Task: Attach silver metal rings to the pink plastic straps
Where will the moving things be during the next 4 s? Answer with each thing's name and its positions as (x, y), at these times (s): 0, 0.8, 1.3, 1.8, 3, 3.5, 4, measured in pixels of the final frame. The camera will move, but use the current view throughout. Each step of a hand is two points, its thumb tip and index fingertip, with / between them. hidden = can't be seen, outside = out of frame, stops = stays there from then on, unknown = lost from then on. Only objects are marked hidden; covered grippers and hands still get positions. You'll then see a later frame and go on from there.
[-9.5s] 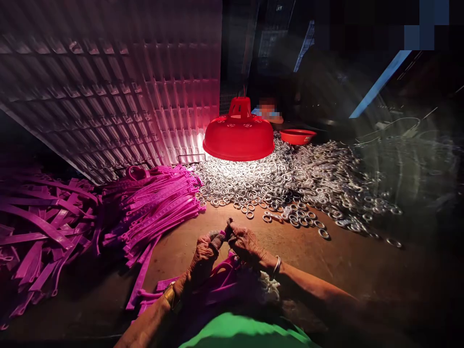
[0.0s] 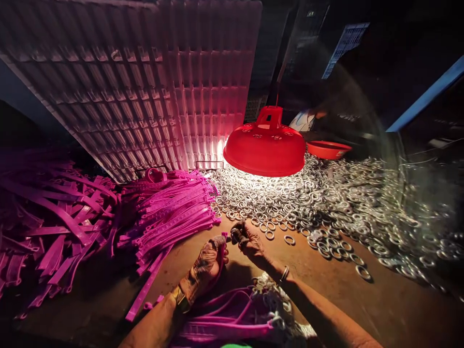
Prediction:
pink plastic strap: (220, 259) (226, 254) (218, 324) (217, 319) hidden hidden hidden
silver metal ring with clasp: (235, 235) (240, 242) (253, 294) (254, 308) hidden hidden hidden
silver metal ring with clasp: hidden hidden hidden hidden (317, 237) (293, 242) (260, 248)
left hand: (224, 236)/(224, 242) (240, 248)/(235, 257) (252, 297)/(228, 304) (260, 326)/outside (195, 216)/(199, 208) stops
right hand: (233, 234)/(234, 235) (236, 239)/(237, 245) (248, 322)/(247, 309) (247, 342)/(246, 334) (316, 232)/(315, 227) unknown

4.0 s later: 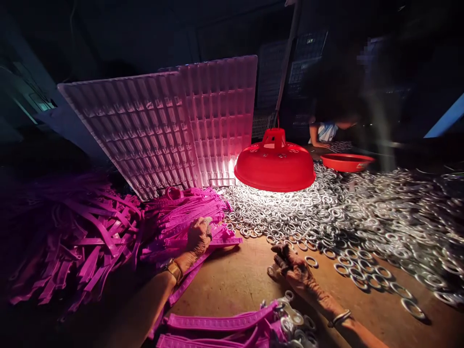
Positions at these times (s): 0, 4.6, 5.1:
silver metal ring with clasp: hidden (275, 247) (263, 259)
right hand: (273, 257)/(268, 249) (266, 241)/(269, 247) (261, 252)/(257, 258)

